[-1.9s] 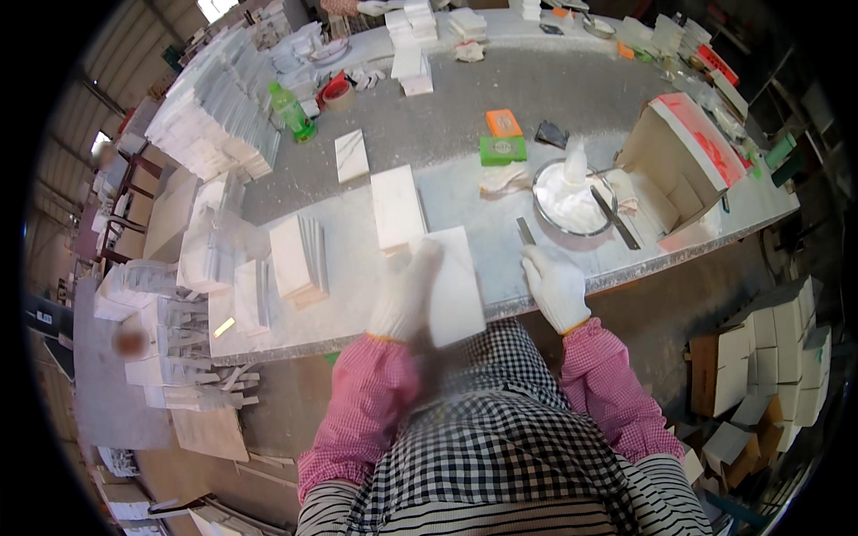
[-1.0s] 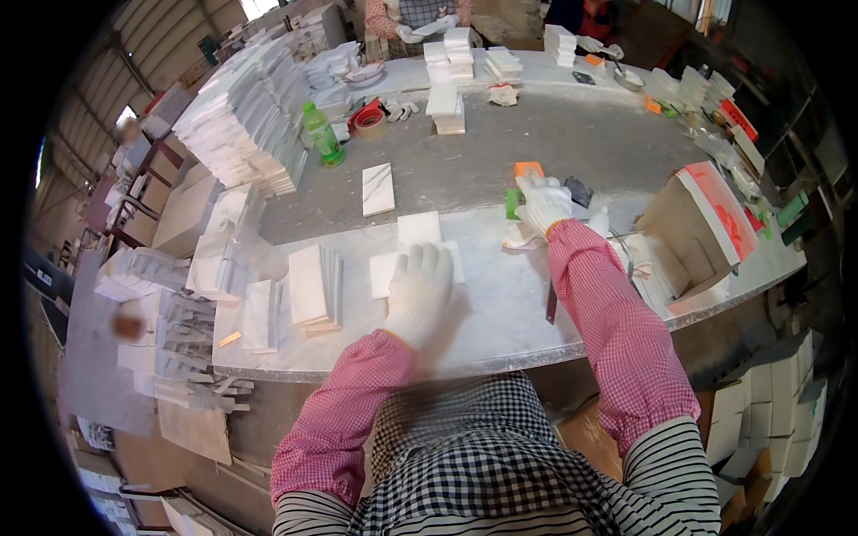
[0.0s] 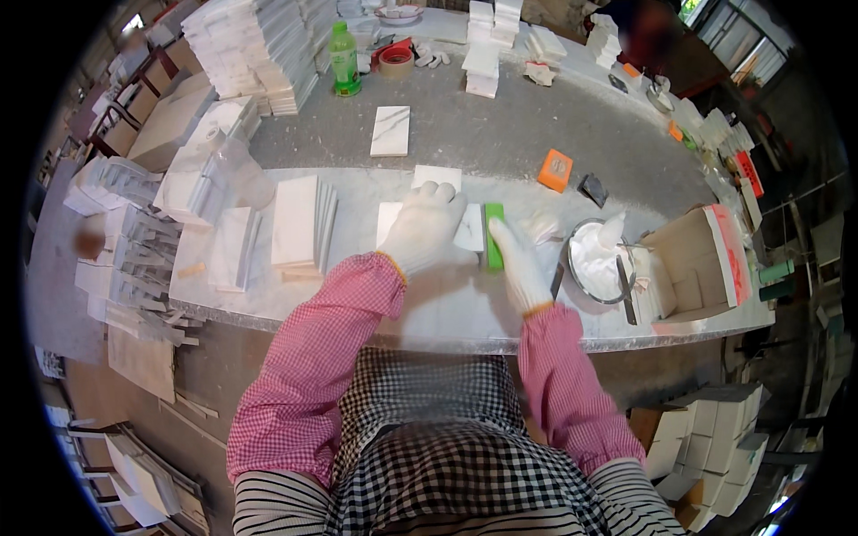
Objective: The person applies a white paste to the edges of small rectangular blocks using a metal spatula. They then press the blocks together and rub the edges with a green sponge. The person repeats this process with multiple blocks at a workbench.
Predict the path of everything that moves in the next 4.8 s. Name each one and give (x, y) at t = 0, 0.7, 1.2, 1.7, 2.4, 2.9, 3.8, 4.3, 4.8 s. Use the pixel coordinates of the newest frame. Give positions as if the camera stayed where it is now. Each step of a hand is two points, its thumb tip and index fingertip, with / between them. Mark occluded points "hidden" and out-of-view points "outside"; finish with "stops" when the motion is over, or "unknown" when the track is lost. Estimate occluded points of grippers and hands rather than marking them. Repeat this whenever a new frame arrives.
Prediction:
white marble tile: (430, 226) (431, 226) (433, 226) (431, 226) (450, 234) (450, 224) stops
green sanding sponge: (495, 236) (488, 201) (485, 198) (484, 197) (507, 250) (492, 276) (481, 232) (486, 221) (488, 248)
left hand: (466, 256)/(455, 204) (470, 253)/(456, 208) (470, 253)/(457, 211) (470, 252)/(459, 210) (447, 253)/(467, 225) (459, 206)/(437, 173) stops
right hand: (493, 220)/(482, 214) (495, 190)/(486, 186) (487, 189)/(494, 180) (487, 189)/(501, 175) (519, 232)/(501, 226) (495, 260)/(492, 246) (479, 228)/(502, 208) (484, 213)/(493, 202) (487, 240)/(487, 229)

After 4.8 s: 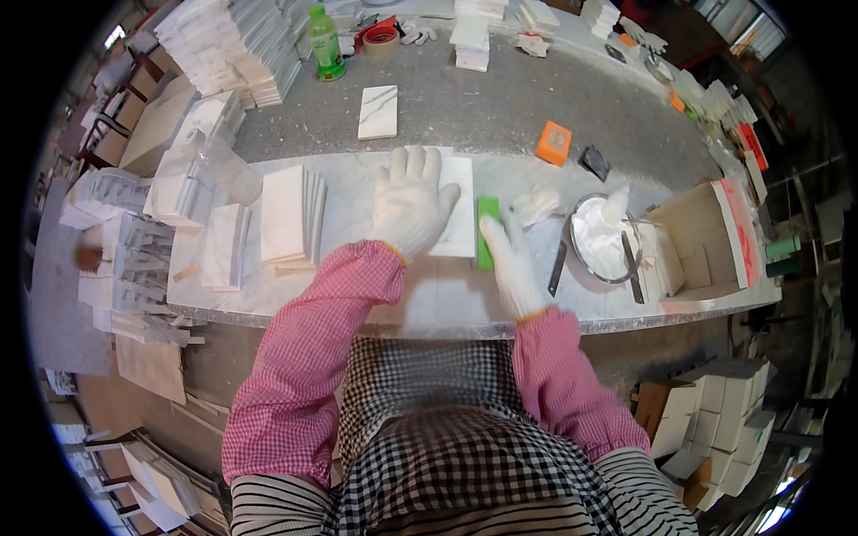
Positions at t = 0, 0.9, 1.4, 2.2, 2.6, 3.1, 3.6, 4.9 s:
green sanding sponge: (488, 233) (485, 173) (482, 167) (489, 172) (487, 209) (484, 205) (485, 213) (529, 214)
left hand: (451, 187)/(430, 153) (451, 192)/(433, 155) (451, 190)/(431, 151) (456, 194)/(437, 155) (455, 193)/(435, 155) (457, 194)/(438, 156) (455, 196)/(436, 157) (474, 232)/(470, 175)
right hand: (488, 223)/(488, 211) (485, 162)/(484, 159) (478, 158)/(491, 151) (478, 165)/(499, 150) (480, 190)/(494, 175) (478, 192)/(497, 169) (480, 196)/(494, 179) (539, 203)/(532, 192)

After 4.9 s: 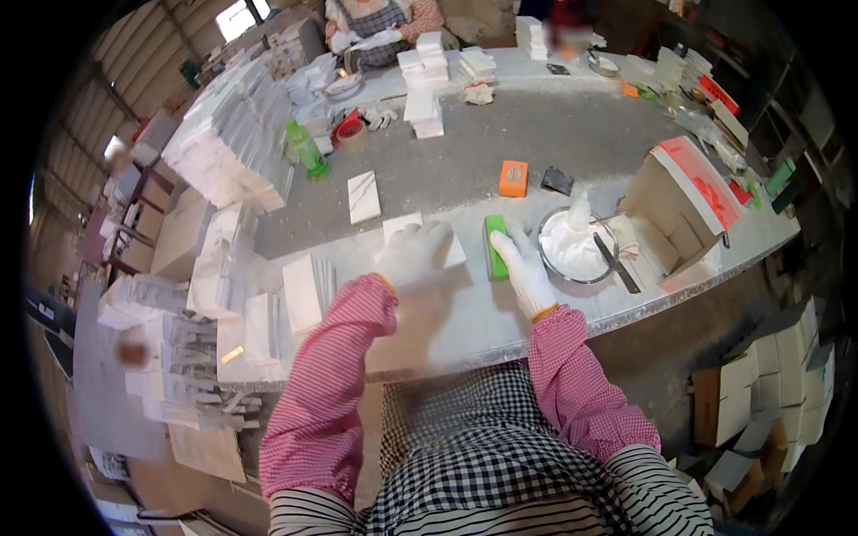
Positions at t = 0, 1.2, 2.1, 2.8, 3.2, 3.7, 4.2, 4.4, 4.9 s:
white marble tile: (421, 255) (421, 259) (425, 258) (424, 258) (423, 257) (421, 253) (416, 317) (428, 332) (422, 353)
green sanding sponge: (496, 247) (473, 266) (479, 270) (484, 235) (484, 236) stops
left hand: (452, 274)/(439, 230) (450, 282)/(437, 235) (451, 279)/(436, 238) (449, 278)/(435, 238) (452, 281)/(435, 237) (446, 274)/(424, 226) (445, 299)/(405, 291) (404, 316)/(412, 316) (400, 353)/(416, 348)
right hand: (496, 234)/(497, 227) (461, 258)/(480, 233) (470, 261)/(478, 244) (449, 259)/(469, 222) (471, 257)/(482, 232) (480, 279)/(480, 265) (439, 356)/(432, 335) (449, 361)/(436, 344) (446, 368)/(438, 360)

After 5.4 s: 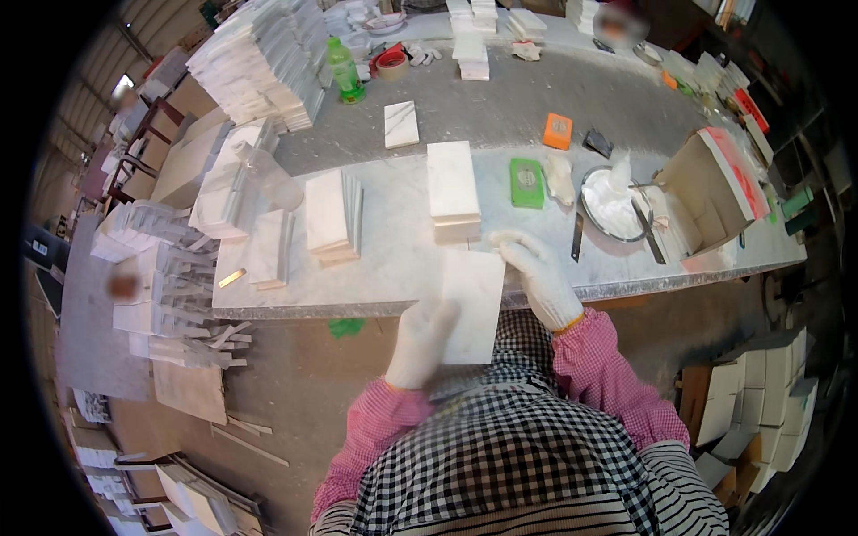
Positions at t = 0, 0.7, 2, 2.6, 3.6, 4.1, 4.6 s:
white marble tile: (468, 307) (323, 196) (322, 208) stops
left hand: (450, 307)/(456, 308) (310, 184)/(313, 190) (667, 309)/(659, 309) (721, 329)/(718, 322) (407, 206)/(412, 209) (486, 177)/(472, 147) (496, 191)/(470, 153)
right hand: (504, 246)/(489, 240) (509, 262)/(508, 251) (511, 259)/(508, 247) (526, 262)/(524, 248) (509, 261)/(508, 251) stops

